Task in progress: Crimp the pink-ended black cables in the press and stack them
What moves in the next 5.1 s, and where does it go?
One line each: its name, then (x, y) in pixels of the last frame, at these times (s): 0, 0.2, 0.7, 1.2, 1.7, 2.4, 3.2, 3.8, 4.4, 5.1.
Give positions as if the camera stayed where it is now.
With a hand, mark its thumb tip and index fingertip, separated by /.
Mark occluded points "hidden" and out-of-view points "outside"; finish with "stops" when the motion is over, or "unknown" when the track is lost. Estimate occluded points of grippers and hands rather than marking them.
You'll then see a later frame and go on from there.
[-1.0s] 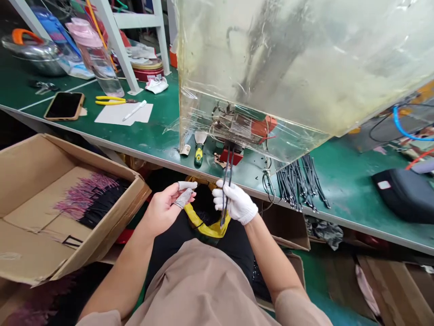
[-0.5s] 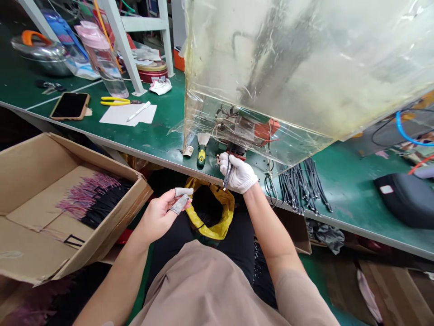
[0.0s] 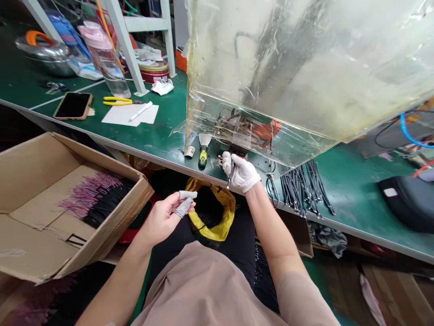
pair of pink-ended black cables: (232, 170) (230, 173) (229, 168) (229, 168) (229, 168) (229, 168) (209, 181) (183, 181) (176, 184) (196, 196)
pair of pink-ended black cables: hidden hidden hidden hidden hidden (313, 168) (304, 171) (232, 180) (234, 172) (232, 169)
left hand: (191, 205)/(195, 196) (196, 205)/(200, 197) (194, 206)/(197, 197) (200, 204)/(199, 195) (210, 203)/(207, 194) (215, 185)/(210, 177) (200, 209)/(201, 232) (177, 205)/(181, 228) (168, 213)/(175, 235) (190, 223)/(188, 245)
right hand: (232, 157)/(227, 152) (234, 160)/(229, 160) (316, 172)/(315, 169) (288, 182)/(293, 186) (289, 179)/(291, 181) (313, 166)/(310, 165) (279, 200)/(273, 190) (229, 166)/(229, 166) (232, 158)/(229, 155) (224, 177)/(210, 192)

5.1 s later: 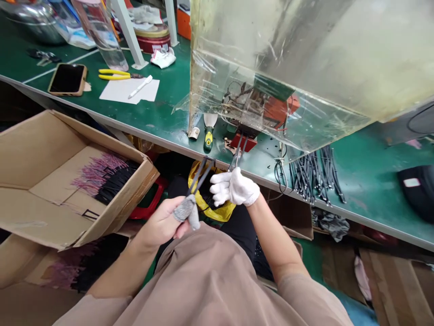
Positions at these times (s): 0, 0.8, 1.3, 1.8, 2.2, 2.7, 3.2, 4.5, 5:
pair of pink-ended black cables: (200, 177) (217, 195) (219, 197) (220, 201) (224, 211) (166, 154) (196, 134) (233, 181) (232, 173)
left hand: (194, 203)/(192, 224) (212, 217)/(207, 228) (212, 221)/(210, 228) (210, 224)/(210, 234) (209, 242)/(203, 257) (194, 191)/(192, 183) (224, 159)/(217, 148) (242, 208)/(232, 217) (245, 218)/(240, 207)
right hand: (230, 159)/(214, 174) (225, 171)/(220, 179) (225, 175)/(223, 181) (229, 173)/(224, 178) (240, 169)/(239, 174) (245, 183)/(244, 186) (304, 169)/(305, 172) unknown

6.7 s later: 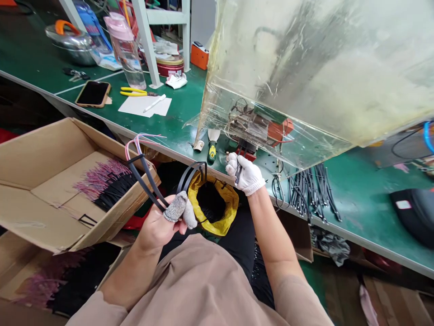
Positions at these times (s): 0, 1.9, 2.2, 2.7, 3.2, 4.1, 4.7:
pair of pink-ended black cables: (146, 181) (169, 199) (177, 178) (183, 161) (232, 155) (146, 167) (139, 167)
pair of pink-ended black cables: (189, 175) (190, 194) (173, 175) (185, 162) (235, 154) (161, 159) (158, 160)
pair of pink-ended black cables: (239, 170) (238, 164) (238, 164) (238, 164) (240, 161) (197, 172) (191, 173)
pair of pink-ended black cables: hidden hidden hidden (324, 192) (323, 196) (240, 177) (238, 170)
left hand: (189, 204)/(190, 222) (189, 223)/(200, 220) (197, 203)/(200, 198) (214, 182)/(215, 179) (248, 175)/(241, 181) (194, 194)/(184, 209) (190, 196)/(182, 211)
right hand: (238, 158)/(234, 153) (232, 195)/(234, 197) (280, 187)/(277, 187) (326, 180)/(323, 184) (328, 190)/(330, 180) (234, 183)/(232, 184) (238, 152)/(236, 150)

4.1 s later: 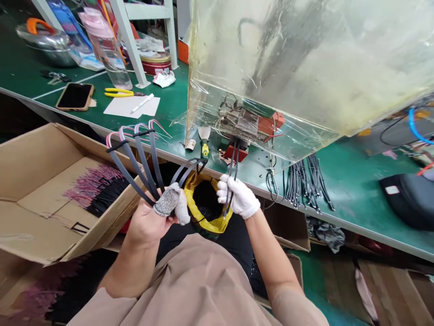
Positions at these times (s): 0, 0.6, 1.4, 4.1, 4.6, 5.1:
pair of pink-ended black cables: (129, 170) (122, 170) (134, 178) (167, 169) (185, 154) (187, 153)
pair of pink-ended black cables: (149, 161) (144, 162) (157, 172) (172, 166) (192, 152) (194, 151)
pair of pink-ended black cables: (183, 172) (178, 174) (188, 179) (183, 164) (200, 151) (201, 149)
pair of pink-ended black cables: (232, 174) (231, 167) (232, 165) (229, 161) stops
left hand: (181, 195)/(174, 210) (178, 196)/(172, 213) (180, 202)/(182, 217) (196, 187)/(192, 194) (217, 175)/(207, 175) (219, 171)/(212, 172)
right hand: (227, 181)/(226, 182) (231, 149)/(228, 147) (234, 152)/(223, 157) (301, 171)/(298, 173) (298, 181)/(296, 183) (285, 170)/(287, 174)

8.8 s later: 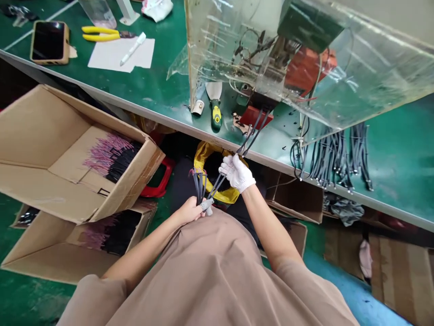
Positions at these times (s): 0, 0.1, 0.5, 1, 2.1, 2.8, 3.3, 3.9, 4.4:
pair of pink-ended black cables: (198, 184) (202, 187) (205, 187) (212, 194) (213, 193) (187, 132) (248, 120) (207, 171) (207, 180)
pair of pink-ended black cables: (203, 184) (207, 187) (210, 187) (216, 194) (218, 193) (197, 130) (252, 121) (213, 170) (213, 179)
pair of pink-ended black cables: (205, 184) (209, 187) (212, 187) (219, 194) (221, 193) (204, 128) (256, 121) (220, 167) (222, 177)
pair of pink-ended black cables: (220, 182) (221, 183) (224, 186) (223, 192) (228, 189) (210, 125) (258, 122) (226, 168) (227, 178)
pair of pink-ended black cables: (254, 131) (254, 131) (254, 131) (254, 131) (254, 131) (254, 131) (262, 127) (245, 156) (250, 170)
left hand: (214, 201)/(208, 214) (216, 203)/(208, 214) (220, 204)/(212, 216) (214, 210)/(212, 216) (215, 209)/(214, 215) (233, 151)/(229, 149) (255, 143)/(249, 152) (232, 189)/(223, 201) (228, 201)/(220, 212)
right hand: (233, 153)/(229, 157) (236, 154)/(234, 157) (241, 153)/(240, 158) unknown

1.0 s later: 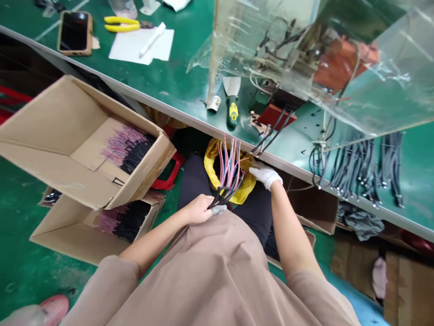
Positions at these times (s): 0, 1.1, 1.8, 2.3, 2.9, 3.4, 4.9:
pair of pink-ended black cables: (220, 193) (221, 191) (201, 128) (265, 119) (218, 170) (217, 179) hidden
pair of pink-ended black cables: (224, 194) (226, 192) (211, 127) (270, 120) (224, 169) (223, 178) hidden
pair of pink-ended black cables: (227, 194) (229, 192) (218, 125) (274, 120) (232, 167) (232, 177) hidden
pair of pink-ended black cables: (232, 192) (237, 189) (225, 122) (276, 122) (237, 168) (237, 178) hidden
pair of pink-ended black cables: (273, 133) (273, 133) (273, 133) (280, 127) (261, 158) (264, 172) hidden
left hand: (221, 209)/(219, 215) (221, 208)/(220, 214) (248, 151)/(243, 149) (270, 144)/(263, 153) (243, 191)/(232, 202) (237, 202)/(227, 212) (155, 158)/(145, 158)

